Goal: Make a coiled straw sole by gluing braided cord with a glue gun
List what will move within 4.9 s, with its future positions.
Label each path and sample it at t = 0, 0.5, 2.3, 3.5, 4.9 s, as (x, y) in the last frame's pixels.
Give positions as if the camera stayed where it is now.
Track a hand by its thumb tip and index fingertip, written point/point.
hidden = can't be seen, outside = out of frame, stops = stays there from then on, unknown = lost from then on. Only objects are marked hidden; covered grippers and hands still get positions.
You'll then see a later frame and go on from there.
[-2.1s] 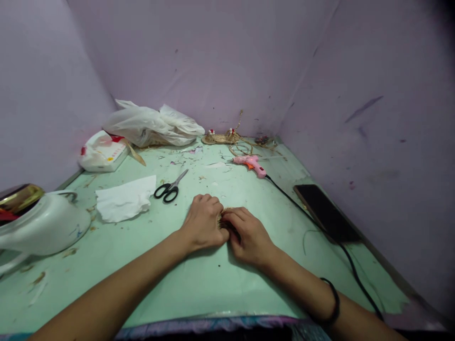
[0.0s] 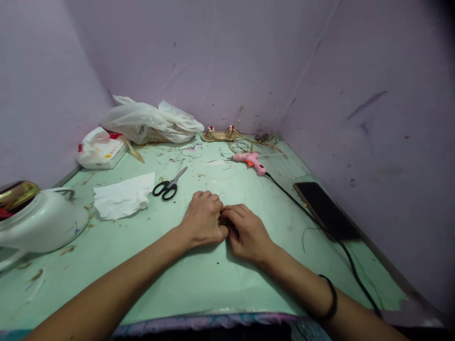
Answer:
coiled straw sole: (221, 217) (223, 218) (212, 241) (217, 228) (224, 232)
left hand: (222, 225)/(221, 221) (225, 218)/(219, 206) (215, 218)/(212, 220) (215, 203)/(211, 202) (209, 189)/(195, 206)
right hand: (232, 232)/(219, 223) (235, 220)/(229, 209) (234, 215)/(226, 203) (240, 230)/(228, 206) (230, 220)/(225, 210)

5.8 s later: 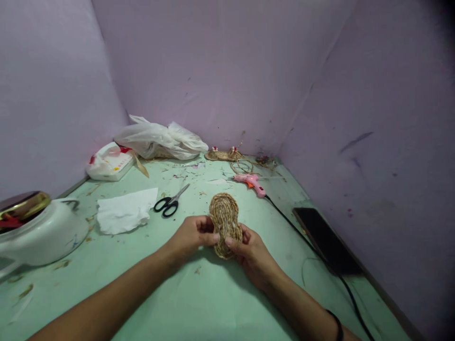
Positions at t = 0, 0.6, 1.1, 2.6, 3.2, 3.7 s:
coiled straw sole: (225, 224) (226, 230) (222, 226) (226, 235) (226, 238) (233, 233)
left hand: (226, 236)/(223, 230) (225, 232)/(222, 235) (220, 225)/(215, 229) (220, 244)/(227, 230) (216, 241)/(234, 226) (218, 226)/(224, 220)
right hand: (225, 241)/(224, 228) (233, 229)/(233, 224) (240, 224)/(232, 222) (234, 243)/(230, 243) (235, 238)/(233, 224) (232, 242)/(234, 224)

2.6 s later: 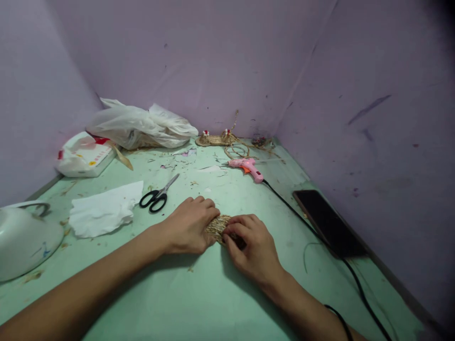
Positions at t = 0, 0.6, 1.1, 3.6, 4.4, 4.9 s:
left hand: (213, 238)/(220, 222) (207, 236)/(227, 218) (209, 220)/(215, 212) (150, 208)/(144, 208) (211, 229)/(204, 232) (213, 231)/(208, 234)
right hand: (228, 236)/(224, 236) (230, 230)/(227, 215) (226, 237)/(227, 216) (220, 238)/(222, 217) (234, 212)/(229, 208) (229, 221)/(225, 226)

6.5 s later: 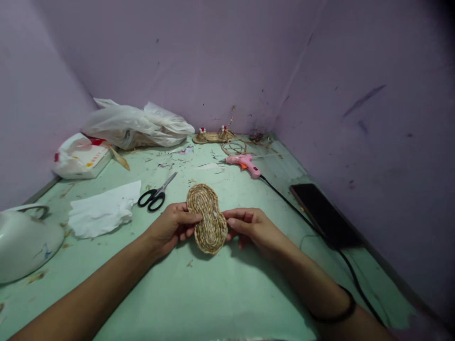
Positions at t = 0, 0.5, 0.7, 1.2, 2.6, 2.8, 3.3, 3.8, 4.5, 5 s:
coiled straw sole: (207, 219) (208, 217) (210, 220) (212, 228) (212, 235) (212, 234) (208, 232) (206, 231) (201, 219) (204, 226)
left hand: (205, 218)/(198, 221) (204, 211)/(201, 216) (206, 213)/(202, 219) (197, 227)/(197, 236) (202, 229)/(205, 238) (202, 223)/(198, 237) (175, 195)/(175, 208) (177, 199)/(180, 212) (175, 204)/(181, 210) (160, 196)/(161, 191)
right hand: (225, 220)/(218, 218) (222, 223)/(219, 220) (224, 226)/(222, 223) (230, 224)/(225, 225) (221, 225)/(219, 233) (221, 222)/(221, 229) (209, 235)/(202, 213) (200, 231)/(201, 206) (185, 220)/(197, 198) (205, 214)/(206, 195)

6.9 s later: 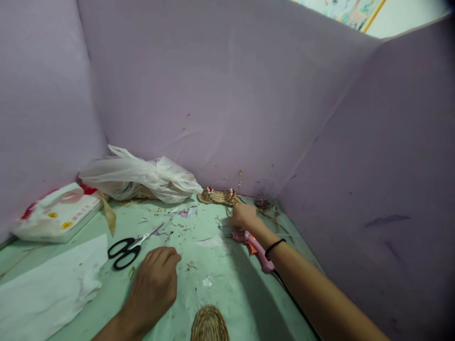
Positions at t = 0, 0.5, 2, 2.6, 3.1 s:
short braided straw cord: hidden (256, 179) (227, 250) stops
long braided straw cord: (237, 189) (237, 189) (229, 187) (249, 148) (195, 302)
left hand: (171, 264)/(182, 261) (172, 263)/(182, 261) (174, 263)/(183, 264) (175, 257)/(180, 254) outside/(196, 340)

